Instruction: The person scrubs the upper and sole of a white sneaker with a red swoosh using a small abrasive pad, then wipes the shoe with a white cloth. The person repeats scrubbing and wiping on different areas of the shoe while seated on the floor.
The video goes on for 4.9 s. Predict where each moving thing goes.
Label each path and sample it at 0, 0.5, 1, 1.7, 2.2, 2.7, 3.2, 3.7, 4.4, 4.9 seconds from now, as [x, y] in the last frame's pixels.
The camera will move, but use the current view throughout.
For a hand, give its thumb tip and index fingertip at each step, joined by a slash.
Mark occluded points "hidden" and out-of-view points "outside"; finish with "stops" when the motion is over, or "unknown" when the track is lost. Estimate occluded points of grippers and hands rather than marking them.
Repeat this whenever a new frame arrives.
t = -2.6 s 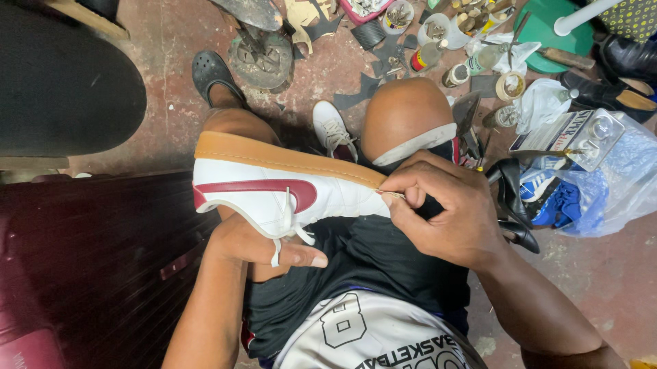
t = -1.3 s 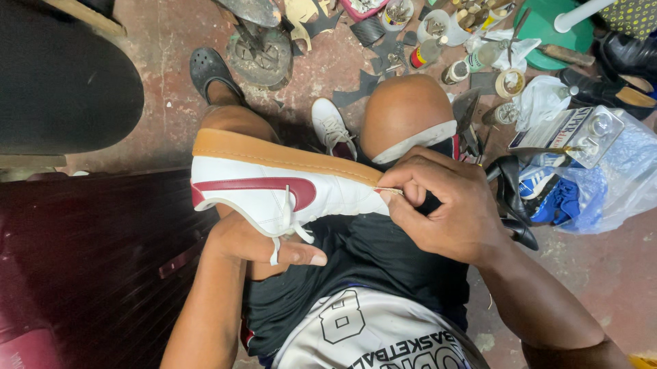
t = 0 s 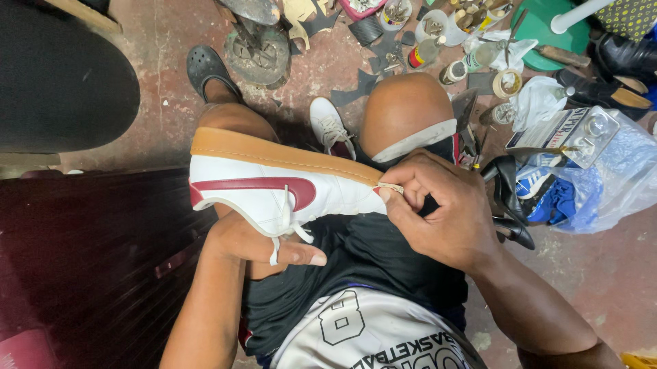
white sneaker with red swoosh and gum sole: [289, 181] [287, 182] [289, 180] [287, 180] [289, 180] [290, 181] [292, 177] [293, 173] [302, 170] [300, 170]
small red abrasive pad: [389, 188] [389, 185] [390, 184] [391, 184] [390, 187] [394, 190] [400, 182] [414, 190] [407, 184] [411, 188]
left hand: [312, 262]/[317, 220] [311, 260]/[309, 226] [309, 256]/[313, 217] [311, 258]/[305, 228] [314, 261]/[302, 236] [312, 259]/[310, 227] [313, 256]/[315, 228] [318, 248]/[319, 213] [326, 263]/[321, 219] [325, 255]/[331, 205]
right hand: [384, 191]/[389, 184] [385, 188]/[390, 181] [385, 187]/[392, 182] [386, 191]/[392, 184] [383, 187]/[385, 180] [387, 189]/[388, 180] [396, 187]/[402, 178] [411, 190]/[417, 182] [401, 185]/[408, 174] [407, 189]/[410, 179]

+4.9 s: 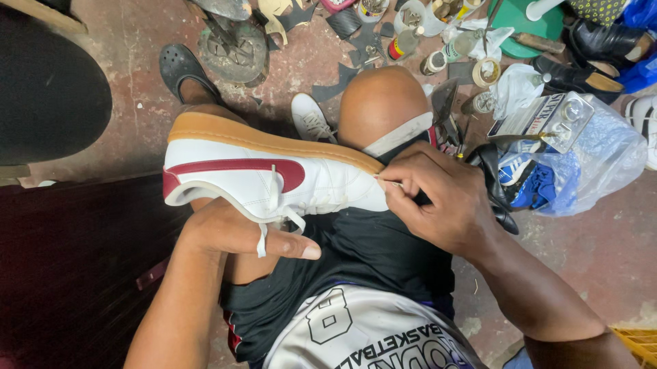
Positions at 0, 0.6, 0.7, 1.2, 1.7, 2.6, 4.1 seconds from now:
small red abrasive pad: [390, 181] [398, 162] [392, 172] [392, 180] [389, 183] [412, 164] [395, 177]
right hand: [387, 183]/[388, 172] [393, 168]/[401, 159] [390, 179]/[398, 167] [384, 181]/[394, 173] [381, 178]/[386, 175] [400, 169]/[396, 158] [387, 181]/[389, 172]

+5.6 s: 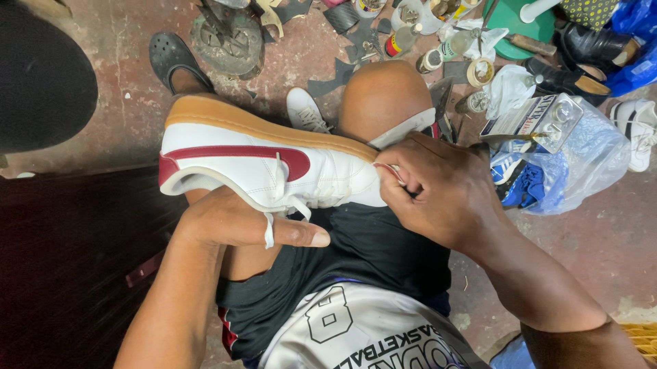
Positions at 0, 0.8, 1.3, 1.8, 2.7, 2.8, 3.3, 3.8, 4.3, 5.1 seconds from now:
small red abrasive pad: [389, 171] [407, 161] [391, 168] [390, 168] [411, 170] [417, 172] [406, 165] [400, 168] [440, 175] [434, 175]
left hand: [320, 241]/[328, 191] [307, 253]/[309, 193] [311, 248]/[315, 194] [315, 247]/[322, 194] [298, 250]/[304, 201] [300, 252]/[308, 193] [318, 202]/[321, 167] [316, 214]/[317, 160] [303, 236]/[312, 176] [309, 225]/[318, 164]
right hand: [381, 171]/[386, 167] [395, 165]/[401, 154] [378, 169]/[383, 163] [376, 167]/[383, 160] [408, 180]/[404, 163] [417, 188]/[411, 159] [404, 175]/[401, 161] [394, 173]/[396, 164] [429, 185]/[407, 162] [422, 190]/[396, 167]

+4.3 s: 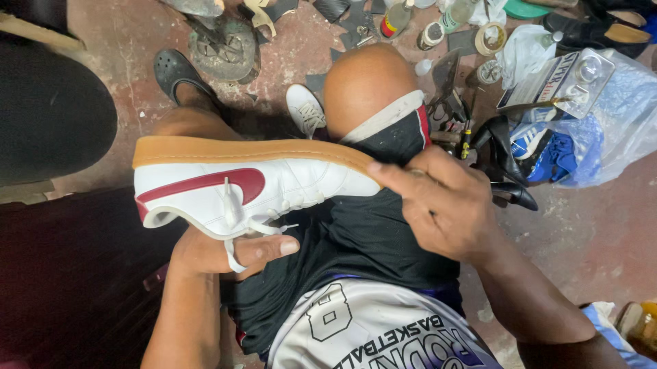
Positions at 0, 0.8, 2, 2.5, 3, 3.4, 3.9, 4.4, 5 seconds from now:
white sneaker with red swoosh and gum sole: [251, 182] [253, 181] [261, 178] [257, 178] [265, 171] [274, 164] [324, 161] [305, 145] [250, 146]
small red abrasive pad: [417, 174] [411, 175] [411, 171] [393, 159] [415, 116] [432, 169] [414, 123] [386, 86] [321, 100]
left hand: [284, 247]/[290, 186] [284, 237]/[293, 174] [290, 209]/[290, 174] [290, 197]/[300, 168] [280, 195]/[287, 160] [271, 169]/[281, 138] [248, 148]/[317, 146] [189, 148]/[303, 120] [132, 171]/[232, 114]
right hand: [410, 184]/[379, 164] [402, 191]/[368, 171] [406, 179]/[407, 170] [382, 162]/[388, 161] [412, 110]/[415, 105] [431, 165]/[433, 162] [411, 127]/[421, 115] [388, 85]/[392, 74] [319, 104]/[326, 95]

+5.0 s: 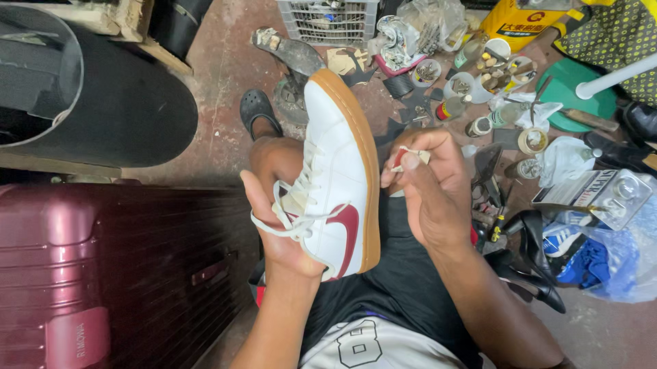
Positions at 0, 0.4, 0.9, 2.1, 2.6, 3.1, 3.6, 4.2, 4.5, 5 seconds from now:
white sneaker with red swoosh and gum sole: [335, 179] [320, 173] [354, 188] [345, 170] stops
small red abrasive pad: [410, 158] [391, 197] [426, 235] [392, 195] [386, 192] [387, 179] [391, 198] [387, 184] [388, 187] [394, 204]
left hand: [242, 180]/[325, 151] [228, 179]/[303, 150] [244, 183]/[347, 155] [337, 193]/[340, 160] [340, 197]/[339, 165] [341, 199]/[344, 164] [334, 196]/[337, 162] stops
right hand: [409, 161]/[414, 154] [395, 199]/[395, 197] [429, 237]/[430, 231] [390, 195]/[397, 189] [379, 192]/[388, 187] [380, 180]/[388, 177] [384, 200]/[394, 195] [379, 184]/[390, 183] [380, 185]/[388, 182] [387, 206]/[395, 205]

